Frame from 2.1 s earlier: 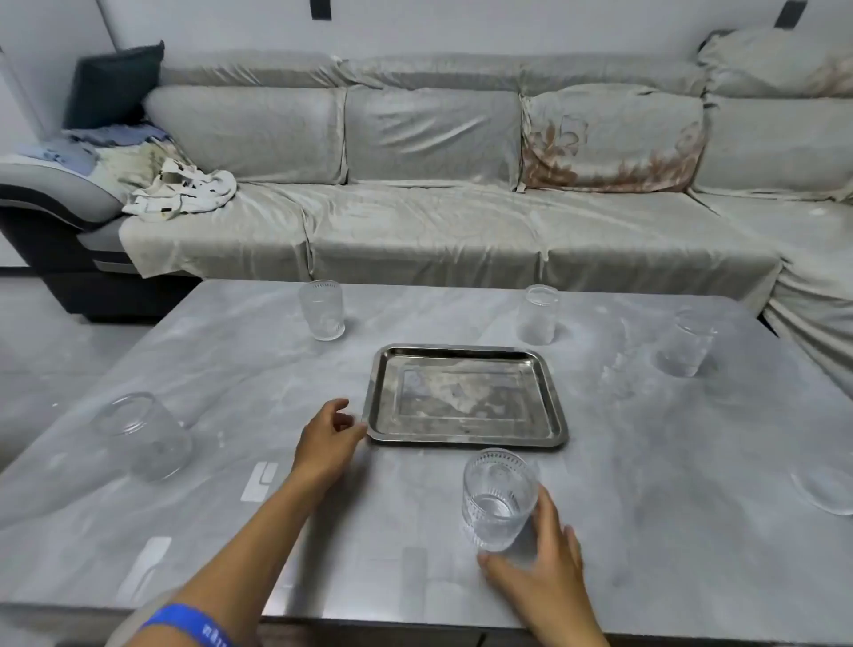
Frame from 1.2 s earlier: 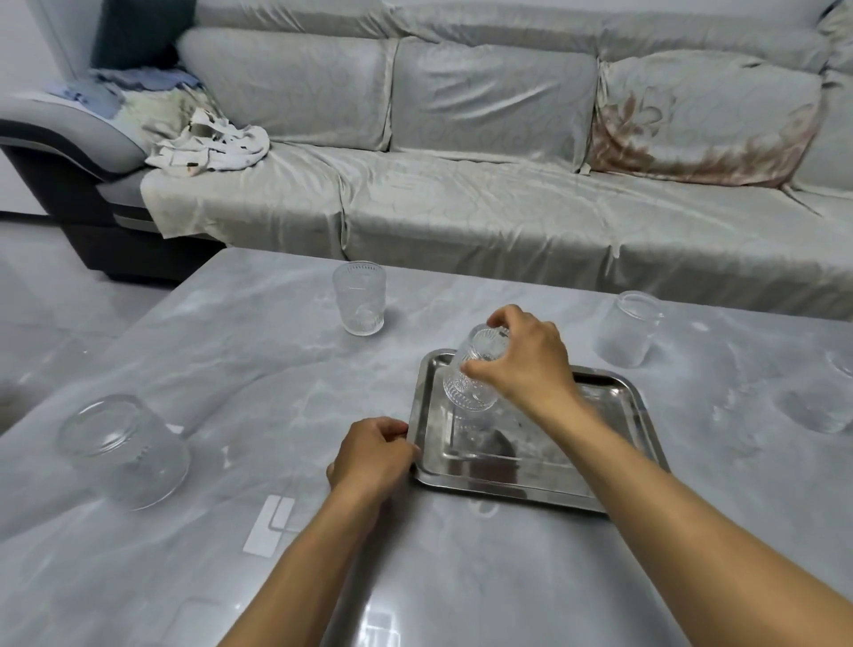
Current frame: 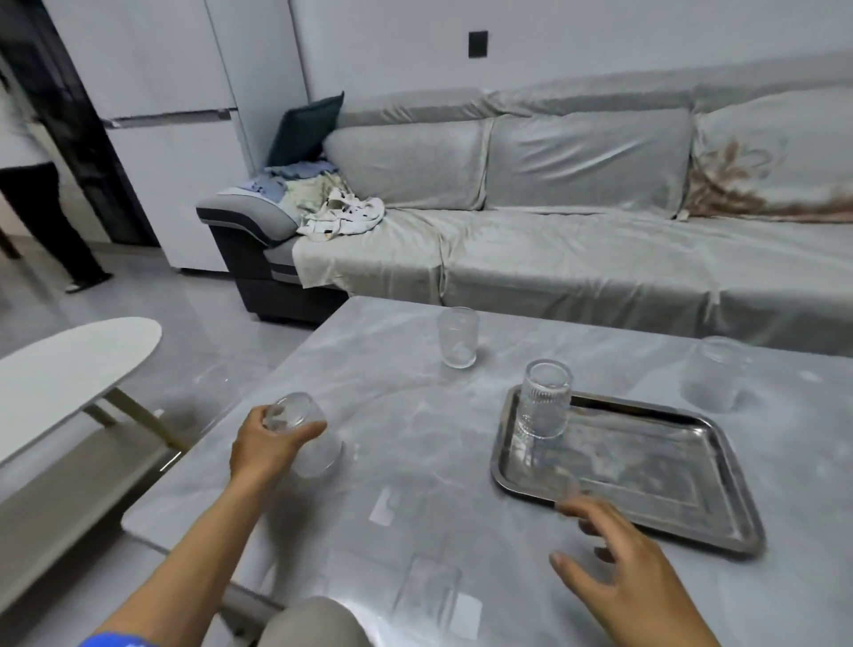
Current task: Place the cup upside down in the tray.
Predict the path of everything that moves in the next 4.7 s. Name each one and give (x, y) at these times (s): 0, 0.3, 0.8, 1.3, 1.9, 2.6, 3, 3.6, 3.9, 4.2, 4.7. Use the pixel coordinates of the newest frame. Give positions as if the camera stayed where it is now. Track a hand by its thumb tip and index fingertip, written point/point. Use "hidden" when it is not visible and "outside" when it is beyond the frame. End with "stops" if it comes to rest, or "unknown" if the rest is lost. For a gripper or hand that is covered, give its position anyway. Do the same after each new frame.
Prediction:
clear ribbed glass cup: (303, 434) (536, 432) (631, 402) (601, 402) stops
clear ribbed glass cup: outside outside outside outside outside outside (636, 452) (643, 457) (675, 423) (661, 416) (660, 415)
left hand: (335, 418)/(301, 407) (563, 464)/(532, 397) (510, 453)/(505, 437) (507, 465)/(517, 446) (504, 475)/(495, 439) (524, 458)/(520, 424) (626, 503)/(611, 433) (648, 508)/(626, 440) (530, 451)/(525, 424) (518, 458)/(518, 436) (518, 454)/(516, 438)
right hand: (546, 561)/(548, 508) (529, 496)/(559, 401) (594, 413)/(637, 378) (596, 448)/(653, 403) outside outside (671, 485)/(693, 464) (641, 481)/(670, 418) (646, 431)/(694, 391) (637, 429)/(684, 395) (725, 411)/(726, 385)

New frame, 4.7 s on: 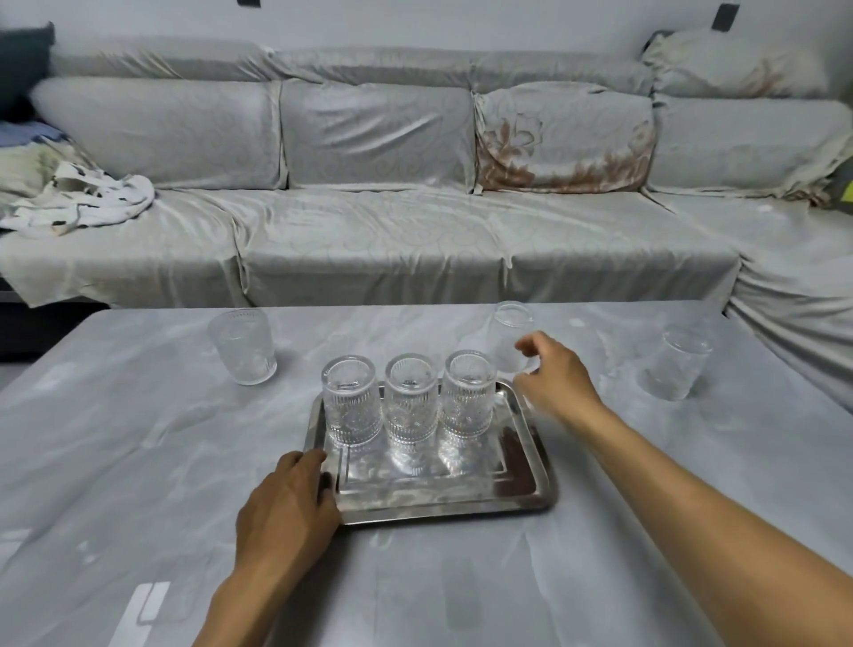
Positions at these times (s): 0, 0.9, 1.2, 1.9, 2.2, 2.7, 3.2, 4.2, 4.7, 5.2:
clear ribbed glass cup: (510, 336) (507, 352) (362, 446) (343, 458) (350, 453) stops
clear ribbed glass cup: (677, 363) (677, 363) (677, 363) (677, 363) (677, 363) (679, 357) (671, 363) (420, 450) stops
left hand: (323, 483)/(322, 461) (301, 487)/(321, 455) (301, 483)/(315, 460) (305, 453)/(301, 438) (451, 490)/(470, 439) (611, 484)/(603, 432) (600, 475)/(596, 443) (350, 463)/(342, 421) (259, 404)/(236, 369) (242, 362)/(237, 360)
right hand: (518, 376)/(517, 350) (493, 343)/(515, 317) (337, 452)/(352, 411) (338, 481)/(348, 407) (529, 421)/(532, 384) (673, 362)/(715, 322) (662, 348)/(688, 349) (393, 470)/(435, 410) (411, 488)/(451, 399) (405, 482)/(422, 400)

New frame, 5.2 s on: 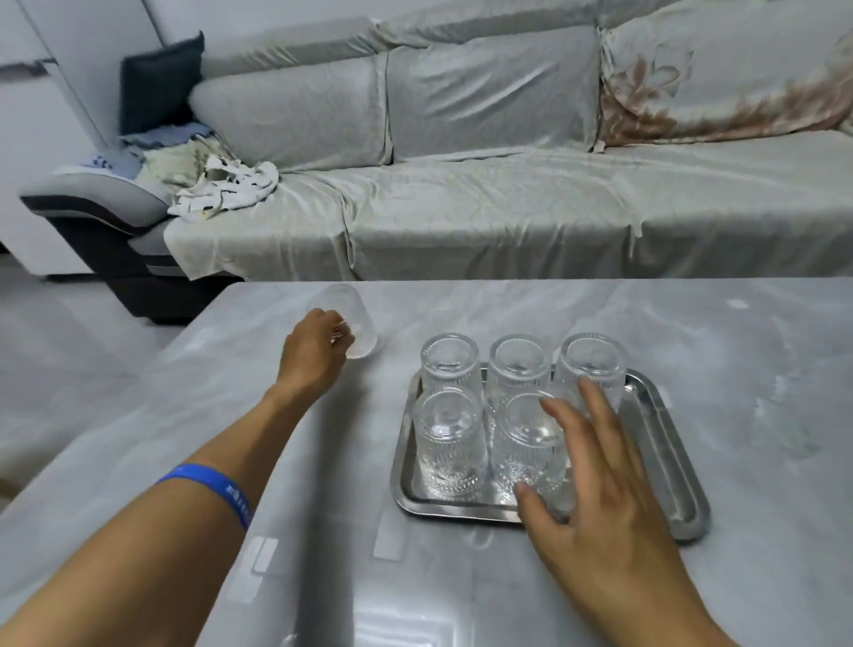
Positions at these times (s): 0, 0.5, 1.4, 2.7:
clear ribbed glass cup: (346, 321) (542, 381) (610, 449) (593, 457)
left hand: (346, 335)/(341, 333) (501, 401)/(503, 413) (430, 407)/(432, 391) (524, 399)/(499, 345)
right hand: (512, 486)/(538, 393) (532, 446)/(598, 353) (573, 467)/(624, 395) (562, 393)/(583, 343)

